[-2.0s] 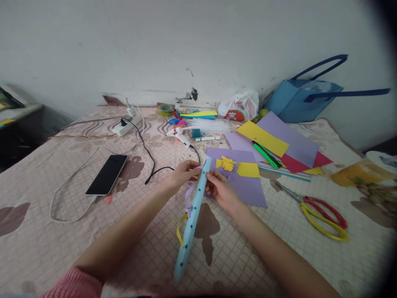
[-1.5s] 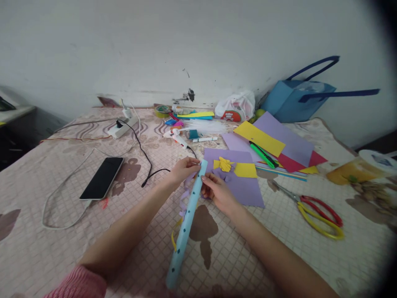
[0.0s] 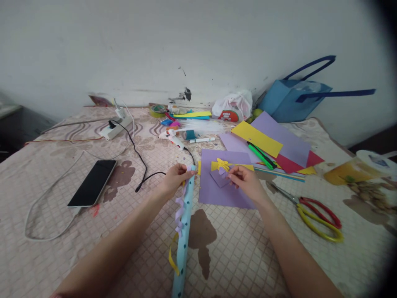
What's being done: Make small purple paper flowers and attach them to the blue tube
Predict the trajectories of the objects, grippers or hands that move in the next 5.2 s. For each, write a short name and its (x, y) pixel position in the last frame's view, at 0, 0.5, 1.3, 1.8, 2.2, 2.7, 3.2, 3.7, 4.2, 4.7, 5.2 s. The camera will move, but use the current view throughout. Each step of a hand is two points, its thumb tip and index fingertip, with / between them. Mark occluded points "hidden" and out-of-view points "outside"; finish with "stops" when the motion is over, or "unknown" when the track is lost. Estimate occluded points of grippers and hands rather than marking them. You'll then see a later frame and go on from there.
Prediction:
blue dotted paper tube with ribbons: (185, 219) (180, 220) (179, 217) (179, 220) (179, 221) (179, 221) (178, 220) (177, 218) (168, 211) (154, 209) (155, 211)
small purple paper flower: (223, 172) (209, 175) (205, 172) (184, 170) (185, 171) (190, 166) (211, 175) stops
white hot glue gun: (172, 137) (172, 137) (172, 137) (172, 137) (172, 137) (172, 137) (172, 137) (172, 137) (170, 137) (201, 155) (195, 166)
left hand: (197, 173)/(187, 170) (187, 173)/(181, 173) (187, 175)/(180, 173) (189, 177)/(182, 175) (190, 177)/(183, 175) (189, 176)/(183, 175) (189, 176)/(182, 174) (186, 174)/(180, 173) (177, 169)/(171, 169) (168, 165)/(160, 164) (170, 166)/(163, 165)
right hand: (228, 175)/(231, 176) (215, 175)/(217, 175) (212, 172)/(215, 172) (191, 167)/(193, 167) (191, 168)/(193, 169) (197, 165)/(200, 166) (217, 175)/(218, 176) (208, 161)/(208, 162) (169, 144)/(173, 143) (198, 165)/(200, 170) (195, 177)/(198, 179)

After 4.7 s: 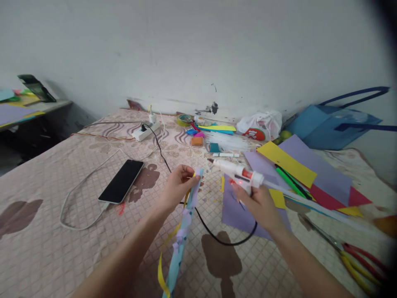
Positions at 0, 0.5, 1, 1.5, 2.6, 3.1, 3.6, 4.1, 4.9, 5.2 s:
blue dotted paper tube with ribbons: (185, 222) (185, 224) (185, 224) (185, 225) (189, 223) (193, 225) (198, 228) (202, 230) (202, 234) (202, 234)
small purple paper flower: (238, 197) (238, 197) (238, 197) (238, 197) (238, 197) (238, 197) (238, 197) (240, 193) (219, 182) (219, 183)
white hot glue gun: (237, 173) (233, 185) (234, 185) (231, 185) (209, 153) (201, 150) stops
left hand: (203, 177)/(193, 174) (205, 179)/(194, 175) (204, 179)/(194, 176) (203, 178)/(193, 175) (201, 178)/(195, 176) (206, 182)/(198, 179) (213, 185)/(205, 181) (220, 189)/(210, 185) stops
right hand: (233, 184)/(233, 188) (230, 195)/(231, 198) (230, 196)/(232, 201) (228, 196)/(230, 199) (206, 160)/(207, 161) (204, 159)/(205, 152) (247, 190)/(246, 190) (245, 194)/(247, 197) (226, 180)/(227, 179) (225, 181)/(227, 181)

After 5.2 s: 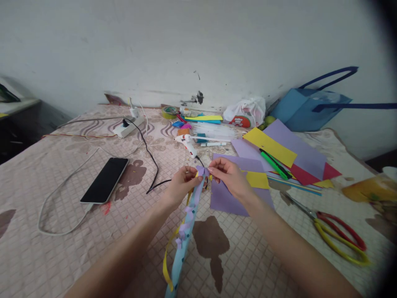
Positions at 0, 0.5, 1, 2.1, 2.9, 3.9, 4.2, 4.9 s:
blue dotted paper tube with ribbons: (189, 222) (189, 224) (189, 223) (188, 224) (191, 223) (190, 221) (196, 223) (199, 222)
left hand: (204, 178)/(196, 173) (207, 182)/(198, 175) (207, 183)/(198, 175) (205, 181)/(198, 175) (206, 185)/(199, 178) (202, 180)/(197, 175) (199, 176)/(198, 176) (204, 191)/(201, 184)
right hand: (209, 169)/(211, 169) (208, 170)/(210, 170) (208, 170)/(210, 170) (215, 163)/(213, 162) (229, 171)/(228, 173) (203, 190)/(203, 195) (201, 188)/(203, 192) (206, 189)/(208, 188)

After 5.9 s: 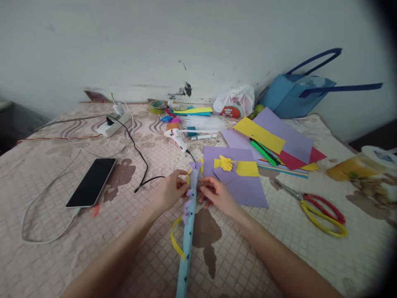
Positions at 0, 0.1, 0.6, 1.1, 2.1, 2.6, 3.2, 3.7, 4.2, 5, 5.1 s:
small purple paper flower: (195, 166) (194, 166) (194, 166) (192, 166) (188, 162) stops
left hand: (191, 185)/(189, 177) (191, 184)/(189, 177) (187, 183)/(185, 180) (182, 182)/(183, 178) (187, 186)/(185, 186) (184, 183)/(183, 188) (185, 184)/(186, 191) (187, 188)/(189, 194) (185, 184)/(181, 195) (187, 179)/(184, 174) (187, 180)/(185, 173)
right hand: (200, 189)/(200, 184) (201, 188)/(201, 184) (204, 186)/(203, 186) (202, 188)/(200, 189) (194, 190)/(196, 190) (195, 191)/(195, 190) (198, 191)/(196, 189) (191, 183)/(196, 187) (192, 186)/(196, 189) stops

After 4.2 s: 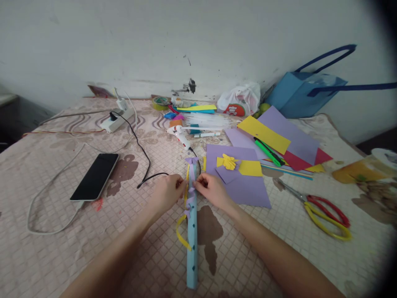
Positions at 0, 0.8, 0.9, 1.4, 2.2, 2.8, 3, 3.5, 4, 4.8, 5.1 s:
blue dotted paper tube with ribbons: (192, 214) (192, 213) (190, 213) (192, 213) (190, 213) (187, 210) (187, 209) (193, 200) (192, 198) (190, 195) (190, 194)
small purple paper flower: (192, 161) (191, 161) (190, 161) (190, 161) (193, 161) (201, 158) (201, 156) (182, 145) (179, 144) stops
left hand: (188, 182)/(184, 192) (189, 176)/(187, 171) (190, 177)/(187, 170) (189, 179)/(187, 177) (191, 189)/(186, 198) (196, 189)/(193, 187) (197, 189)/(194, 186) (194, 180)/(191, 182) (193, 178)/(190, 178) stops
right hand: (194, 184)/(198, 187) (195, 185)/(198, 188) (195, 185)/(198, 188) (198, 185)/(200, 189) (197, 197)/(200, 202) (197, 193)/(198, 197) (199, 190)/(199, 194) (201, 191)/(200, 194) (196, 201)/(193, 199) (198, 195)/(200, 197) (213, 182)/(216, 184)

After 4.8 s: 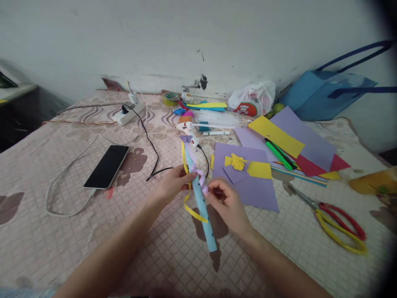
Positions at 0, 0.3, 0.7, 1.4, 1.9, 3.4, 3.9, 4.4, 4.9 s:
blue dotted paper tube with ribbons: (198, 192) (198, 191) (204, 191) (206, 189) (206, 189) (209, 194) (213, 192) (212, 189) (211, 186)
small purple paper flower: (186, 139) (187, 139) (177, 142) (174, 142) (174, 142) (177, 149) (176, 145) (172, 134) (171, 130)
left hand: (199, 175)/(197, 174) (199, 174)/(199, 173) (196, 173)/(198, 172) (197, 171)/(197, 171) (197, 172)/(198, 171) (200, 176)/(199, 176) (201, 173)/(200, 174) (196, 161)/(196, 164) (197, 163)/(197, 164)
right hand: (206, 193)/(208, 195) (221, 181)/(224, 183) (212, 187)/(215, 189) (201, 200)/(200, 199) (201, 200)/(202, 200) (202, 208)/(201, 208) (206, 201)/(206, 201) (213, 200)/(215, 198) (210, 200)/(212, 198)

